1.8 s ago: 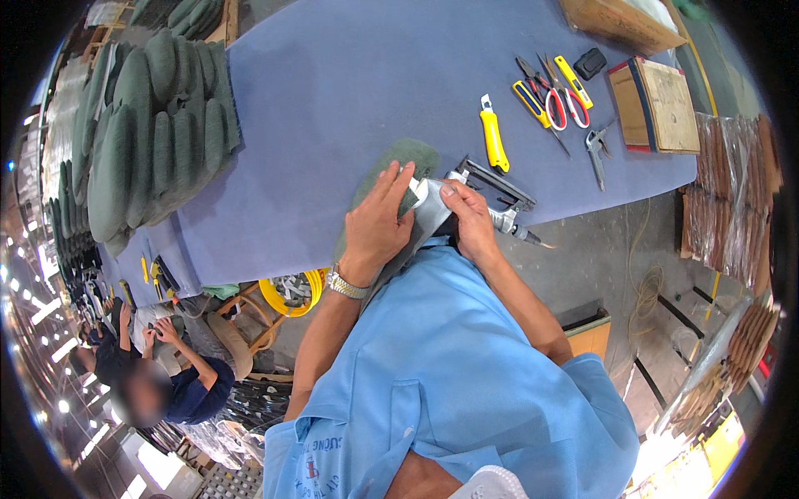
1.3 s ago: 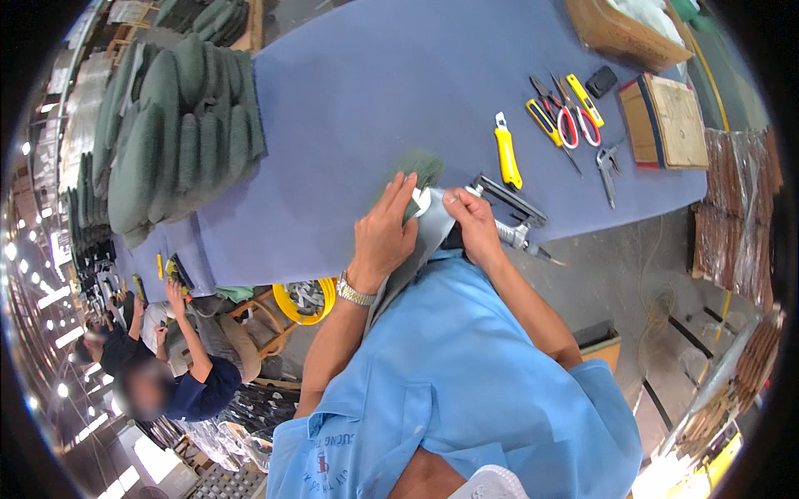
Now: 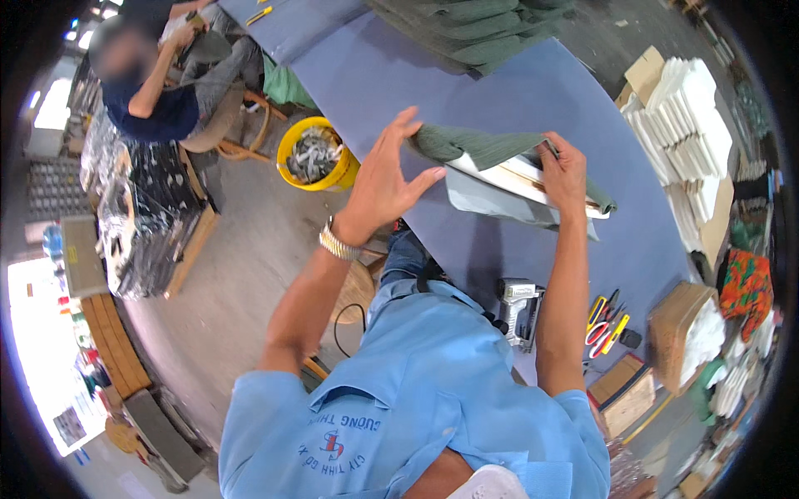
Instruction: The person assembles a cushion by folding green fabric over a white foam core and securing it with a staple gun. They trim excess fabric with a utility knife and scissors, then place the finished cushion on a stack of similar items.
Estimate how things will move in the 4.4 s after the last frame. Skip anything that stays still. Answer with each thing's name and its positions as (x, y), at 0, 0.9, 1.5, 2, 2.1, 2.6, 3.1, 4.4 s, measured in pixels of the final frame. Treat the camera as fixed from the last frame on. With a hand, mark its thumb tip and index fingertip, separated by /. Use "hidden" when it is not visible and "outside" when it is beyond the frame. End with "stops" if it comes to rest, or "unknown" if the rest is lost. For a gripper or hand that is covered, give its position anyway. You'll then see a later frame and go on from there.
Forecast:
green fabric-covered foam cushion: (506, 172) (479, 185) (488, 193) stops
yellow utility knife: (594, 312) (594, 312) (594, 312) (594, 312) (594, 312) (603, 279) (452, 225) (448, 226)
left hand: (442, 174)/(420, 115) (422, 217)/(418, 189) (422, 221)/(416, 195) (419, 227)/(417, 196) (419, 227)/(418, 197) (426, 202)/(420, 209) (427, 199)/(431, 210) (425, 197)/(429, 206)
right hand: (534, 145)/(536, 142) (434, 194)/(420, 187) (429, 193)/(424, 184) (589, 283)/(595, 290) (576, 295)/(581, 305) (616, 261)/(612, 261) (442, 233)/(466, 222) (436, 235)/(461, 222)

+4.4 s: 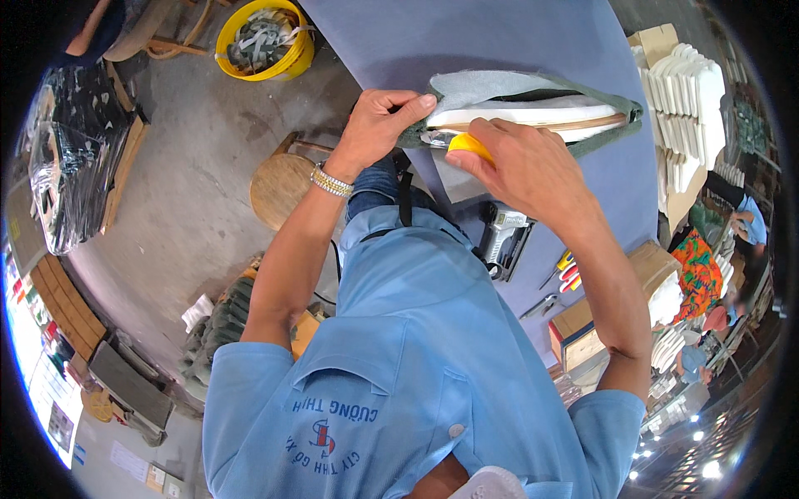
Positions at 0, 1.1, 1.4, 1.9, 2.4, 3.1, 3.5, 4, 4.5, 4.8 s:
yellow utility knife: (468, 146) (471, 151) (473, 158) (468, 158) (463, 158) (469, 162) stops
left hand: (436, 100)/(431, 110) (426, 112)/(410, 130) (427, 110)/(407, 133) (425, 109)/(412, 131) (428, 118)/(415, 130) (416, 109)/(401, 132) (421, 111)/(404, 136) (424, 115)/(409, 137) (412, 112)/(399, 137) (413, 109)/(399, 137)
right hand: (454, 155)/(481, 141) (455, 164)/(479, 145) (457, 171)/(478, 151) (451, 172)/(472, 149) (447, 173)/(471, 151) (453, 172)/(469, 153) (455, 175)/(471, 157) stops

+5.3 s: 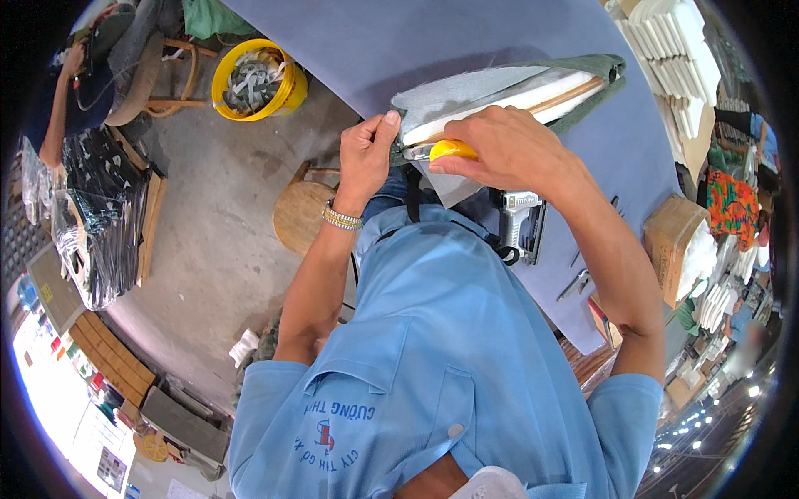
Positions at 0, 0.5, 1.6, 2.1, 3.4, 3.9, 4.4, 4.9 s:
green fabric-covered foam cushion: (504, 104) (503, 103) (522, 138) (530, 120) (502, 93) (505, 91) (495, 105) (488, 120)
yellow utility knife: (449, 151) (451, 151) (578, 240) (575, 218) stops
left hand: (394, 113)/(390, 140) (395, 112)/(388, 140) (394, 137)/(434, 140) (381, 56)/(433, 87) (353, 26)/(394, 52) (360, 10)/(396, 43) (346, 32)/(378, 56) (351, 49)/(364, 46)
right hand: (436, 167)/(456, 147) (437, 167)/(455, 147) (586, 209)/(575, 216) (484, 213)/(483, 209) (405, 50)/(414, 48) (414, 68)/(418, 41) (407, 61)/(399, 51) (394, 74)/(382, 62)

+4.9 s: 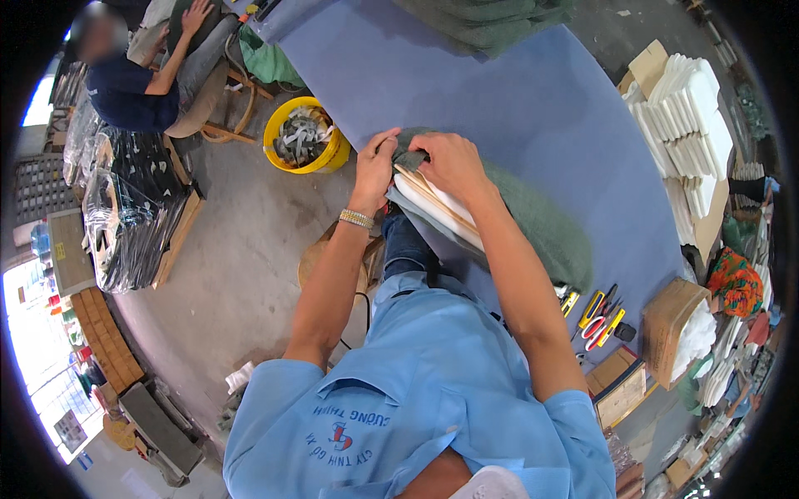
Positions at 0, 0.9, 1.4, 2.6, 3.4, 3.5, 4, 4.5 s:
green fabric-covered foam cushion: (497, 212) (454, 169) (429, 160) (446, 206) (453, 196) (451, 194) (458, 190) (464, 192)
left hand: (391, 136)/(402, 134) (375, 183)/(378, 157) (368, 163)/(372, 150) (377, 147)/(380, 129) (377, 144)/(371, 132) (377, 144)/(370, 131) (380, 140)/(378, 124) (377, 140)/(375, 122)
right hand: (423, 165)/(414, 152) (379, 175)/(386, 170) (380, 191)/(386, 176) (380, 153)/(379, 143) (379, 148)/(382, 142) (379, 146)/(382, 139) (381, 142)/(377, 131) (381, 137)/(381, 129)

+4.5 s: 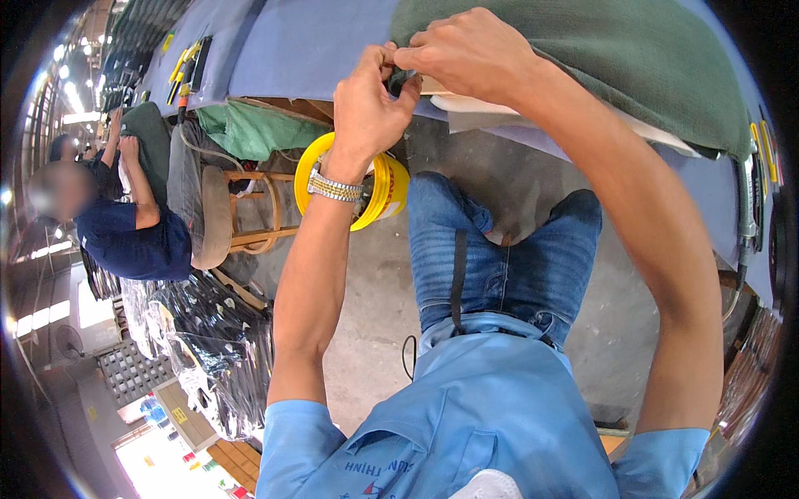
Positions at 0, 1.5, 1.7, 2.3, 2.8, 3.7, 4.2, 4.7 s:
green fabric-covered foam cushion: (593, 65) (569, 31) (582, 41) (579, 57) (581, 65) (579, 55) (589, 53) (592, 55)
yellow and blue handled screwdriver: hidden hidden hidden hidden hidden (283, 254) (390, 17) (480, 15)
left hand: (417, 80)/(395, 58) (438, 72)/(420, 49) (430, 73)/(415, 54) (391, 79)/(380, 62) (394, 96)/(382, 55) (431, 68)/(415, 49) (436, 74)/(419, 55) (420, 76)/(404, 61)
right hand: (419, 68)/(410, 60) (444, 55)/(447, 46) (433, 66)/(431, 52) (605, 51)/(597, 20) unknown

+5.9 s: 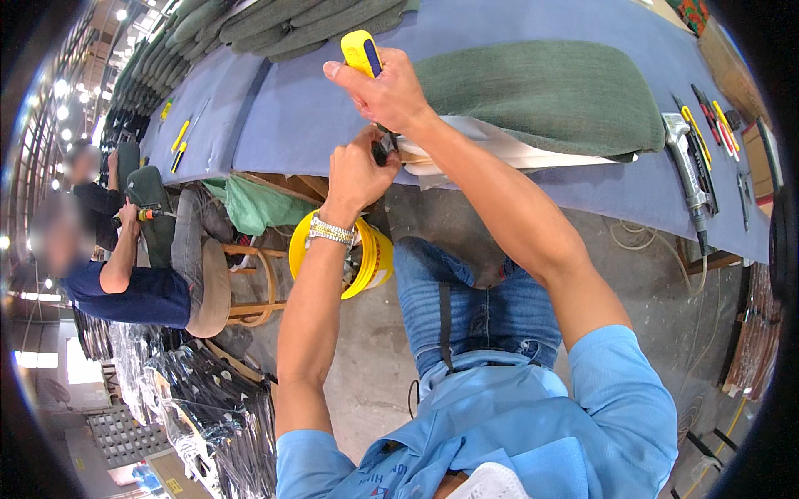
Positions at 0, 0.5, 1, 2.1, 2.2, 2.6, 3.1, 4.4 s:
green fabric-covered foam cushion: (531, 102) (530, 102) (520, 114) (502, 118) (505, 116) (501, 117) (521, 94) (495, 83)
yellow and blue handled screwdriver: (368, 72) (348, 82) (342, 78) (711, 71) (721, 105) (726, 128) (716, 152) (716, 152)
left hand: (392, 153)/(381, 135) (390, 156)/(379, 144) (387, 157)/(376, 145) (403, 158)/(391, 136) (405, 153)/(393, 132) (413, 135)/(400, 120) (515, 194)/(514, 169) (407, 152)/(373, 115)
right hand: (324, 74)/(348, 91) (301, 93)/(327, 96) (294, 90)/(325, 98) (688, 64)/(692, 62) (712, 103)/(717, 98) (725, 138)/(731, 123) (644, 107)/(640, 88) (393, 100)/(372, 94)

